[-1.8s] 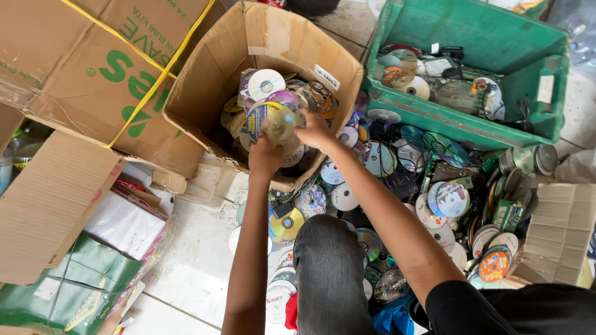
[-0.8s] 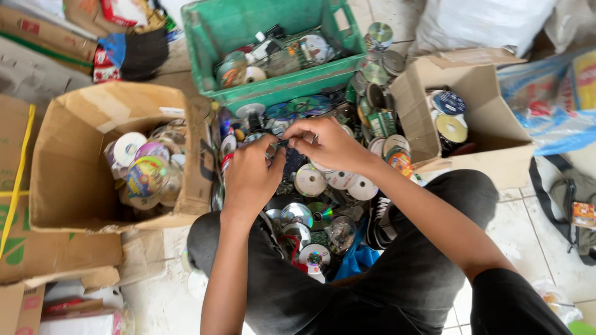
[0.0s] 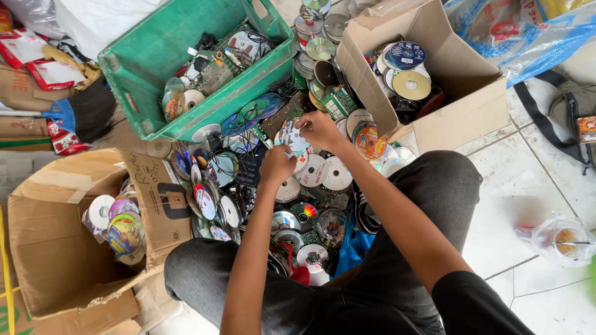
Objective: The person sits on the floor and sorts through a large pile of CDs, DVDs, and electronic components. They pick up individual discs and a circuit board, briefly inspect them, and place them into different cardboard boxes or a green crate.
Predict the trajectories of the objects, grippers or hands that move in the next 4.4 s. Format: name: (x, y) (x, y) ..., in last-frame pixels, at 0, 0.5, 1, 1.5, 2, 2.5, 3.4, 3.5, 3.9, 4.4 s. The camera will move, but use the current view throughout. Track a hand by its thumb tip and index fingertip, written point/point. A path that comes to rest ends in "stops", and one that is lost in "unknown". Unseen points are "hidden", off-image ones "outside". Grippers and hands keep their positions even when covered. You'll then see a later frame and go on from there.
light blue disc with pagoda picture label: (293, 138) (294, 135) (292, 146) (260, 128) (237, 155) (245, 182) (232, 185) (226, 184) (222, 175) (223, 167)
left hand: (292, 159)/(290, 154) (297, 145)/(283, 142) (285, 149)/(281, 145) (260, 131)/(250, 117) (239, 176)/(210, 138) (266, 222)/(202, 154) (254, 213)/(196, 156) (249, 210)/(192, 157) (245, 199)/(189, 148) (247, 188)/(202, 143)
right hand: (303, 129)/(296, 128) (301, 131)/(296, 121) (294, 133)/(300, 128) (265, 107)/(255, 91) (259, 144)/(247, 107) (251, 139)/(246, 126) (251, 161)/(229, 135) (252, 169)/(229, 135) (255, 171)/(225, 130) (251, 165)/(222, 129)

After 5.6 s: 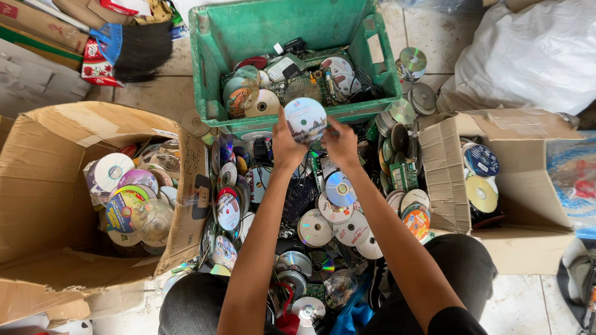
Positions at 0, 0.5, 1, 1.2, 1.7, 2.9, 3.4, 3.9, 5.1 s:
light blue disc with pagoda picture label: (304, 121) (349, 77) (355, 69) (356, 66) (347, 67) stops
shiny silver-blue disc with black lettering: (341, 189) (341, 189) (341, 189) (341, 189) (341, 189) (341, 189) (342, 183) (341, 185) (354, 219)
left hand: (306, 142)/(279, 106) (340, 101)/(325, 68) (349, 94)/(336, 69) (347, 91)/(342, 73) (338, 138)/(340, 130) (337, 229)/(334, 217) (337, 195)/(331, 187) (326, 188)/(327, 186) (329, 256)/(311, 198)
right hand: (325, 131)/(327, 116) (369, 87)/(374, 74) (371, 80)/(375, 71) (369, 83)/(369, 77) (337, 136)/(333, 133) (349, 215)/(347, 211) (353, 182)/(350, 174) (355, 179)/(357, 173) (397, 218)/(393, 203)

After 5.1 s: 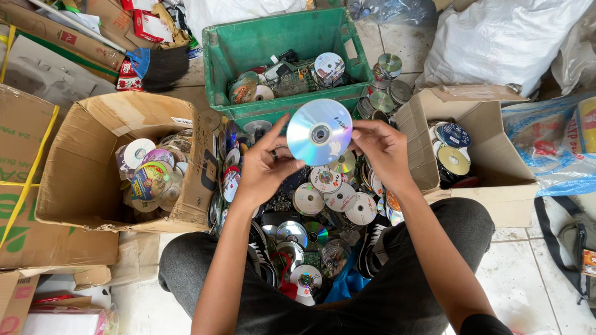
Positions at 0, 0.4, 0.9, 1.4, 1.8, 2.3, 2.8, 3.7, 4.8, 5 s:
shiny silver-blue disc with black lettering: (319, 133) (307, 147) (317, 133) (322, 125) (322, 126) (322, 131) (322, 136) (321, 132) stops
left hand: (303, 165)/(286, 117) (285, 131)/(279, 113) (291, 131)/(286, 112) (288, 134)/(284, 119) (288, 135)/(288, 121) (289, 139)/(289, 128) (289, 143)/(289, 131) (288, 143)/(285, 126) stops
right hand: (354, 134)/(350, 124) (338, 148)/(336, 131) (352, 135)/(347, 125) (356, 126)/(356, 116) (358, 128)/(356, 117) (357, 134)/(354, 121) (356, 139)/(353, 126) (355, 132)/(352, 117) (354, 131)/(350, 123) (353, 131)/(350, 124)

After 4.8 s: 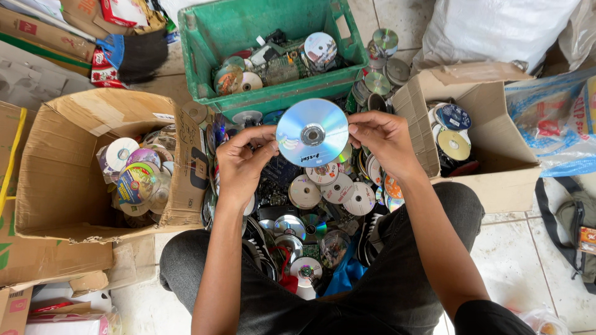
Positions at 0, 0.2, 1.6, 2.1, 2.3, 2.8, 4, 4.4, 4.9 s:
shiny silver-blue disc with black lettering: (312, 134) (312, 135) (337, 132) (451, 145) (468, 148) (472, 150) (464, 144) stops
left hand: (274, 143)/(274, 126) (274, 144)/(276, 128) (304, 141)/(305, 120) (433, 145)/(434, 131) (451, 150)/(444, 138) (472, 154)/(461, 146) (306, 175)/(308, 165) (315, 176)/(317, 164) (321, 158)/(318, 155)
right hand: (349, 129)/(345, 121) (349, 130)/(345, 121) (377, 128)/(371, 110) (476, 150)/(477, 135) (490, 156)/(494, 144) (483, 156)/(487, 146) (329, 166)/(329, 164) (325, 166)/(321, 159) (346, 134)/(342, 131)

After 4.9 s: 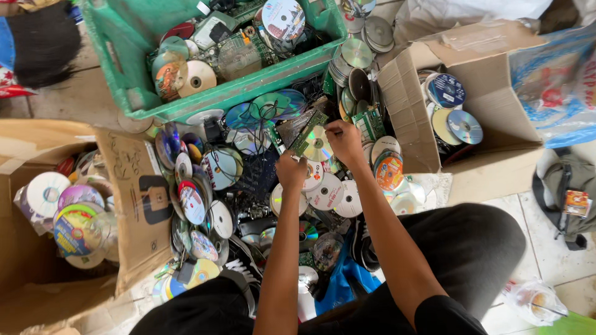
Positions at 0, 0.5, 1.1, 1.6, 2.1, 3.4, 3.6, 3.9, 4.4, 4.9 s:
long narrow green circuit board: (307, 135) (313, 128) (307, 105) (315, 189) (313, 204) (306, 215) (305, 214) (312, 211) (312, 204) (308, 200)
left hand: (304, 161)/(299, 155) (307, 156)/(298, 154) (283, 137)/(268, 123) (265, 224)/(246, 209) (253, 235)/(245, 223) (242, 224)/(233, 215) (245, 226)/(233, 220) (254, 224)/(239, 218) (263, 226)/(255, 226) (256, 235)/(255, 247)
right hand: (330, 130)/(325, 125) (331, 117)/(331, 107) (349, 93)/(343, 79) (381, 170)/(382, 152) (372, 184)/(373, 178) (364, 192)/(374, 176) (361, 189)/(370, 167) (356, 187)/(369, 164) (346, 191)/(361, 175) (367, 178)/(375, 153)

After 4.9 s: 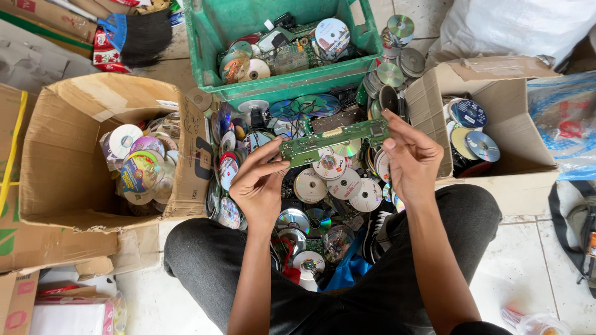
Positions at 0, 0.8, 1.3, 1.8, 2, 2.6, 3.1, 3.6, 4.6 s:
long narrow green circuit board: (334, 140) (328, 139) (327, 143) (330, 142) (338, 149) (339, 149) (336, 148) (320, 149) (150, 165)
left hand: (290, 162)/(289, 164) (283, 162)/(273, 143) (283, 160)/(273, 147) (287, 162)/(278, 150) (298, 171)/(296, 168) (298, 175)/(298, 174) (303, 173)/(296, 163) (287, 172)/(272, 154) (142, 189)/(128, 191)
right hand: (384, 141)/(393, 120) (373, 146)/(383, 125) (372, 148)/(378, 129) (374, 146)/(381, 127) (378, 135)/(381, 121) (387, 134)/(381, 121) (383, 131)/(373, 122) (371, 140)/(364, 123) (169, 150)/(171, 141)

